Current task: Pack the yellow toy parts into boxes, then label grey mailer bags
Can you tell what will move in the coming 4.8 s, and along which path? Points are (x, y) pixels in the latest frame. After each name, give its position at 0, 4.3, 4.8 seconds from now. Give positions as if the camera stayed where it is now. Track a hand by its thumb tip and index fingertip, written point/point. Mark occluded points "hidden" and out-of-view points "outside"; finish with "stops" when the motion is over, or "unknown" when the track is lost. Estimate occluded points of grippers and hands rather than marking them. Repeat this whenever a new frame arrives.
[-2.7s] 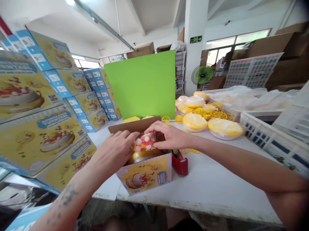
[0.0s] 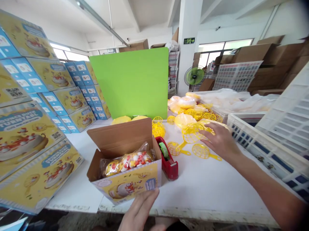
clear bag of red, white and yellow toy pieces: (129, 162) (129, 162) (137, 159)

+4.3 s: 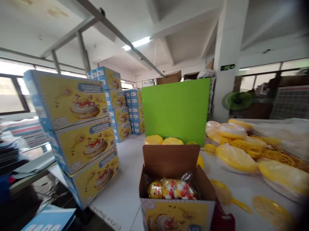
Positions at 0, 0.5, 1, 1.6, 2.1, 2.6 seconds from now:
clear bag of red, white and yellow toy pieces: (171, 189) (167, 188) (169, 184) (166, 180) (166, 183) (157, 185)
yellow plastic net scoop: hidden hidden outside (196, 170) (194, 180) (190, 191)

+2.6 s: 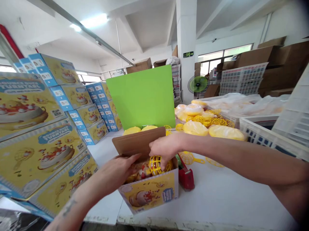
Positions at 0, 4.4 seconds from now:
left hand: (136, 166)/(143, 155) (126, 177)/(128, 167)
right hand: (164, 169)/(156, 157) (178, 156)/(170, 152)

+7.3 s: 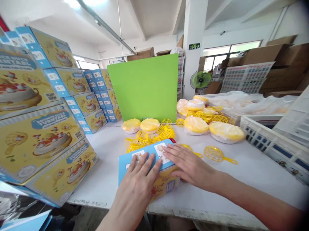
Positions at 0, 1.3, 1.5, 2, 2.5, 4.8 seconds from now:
yellow and blue toy box: (150, 170) (149, 165) (148, 164) (144, 164) (145, 164) hidden
strip of clear tape: hidden hidden (175, 173) (158, 166) hidden hidden
left hand: (148, 178)/(161, 159) (148, 172)/(157, 158) (151, 169)/(156, 160) (152, 171)/(155, 165) (152, 174)/(160, 161) unknown

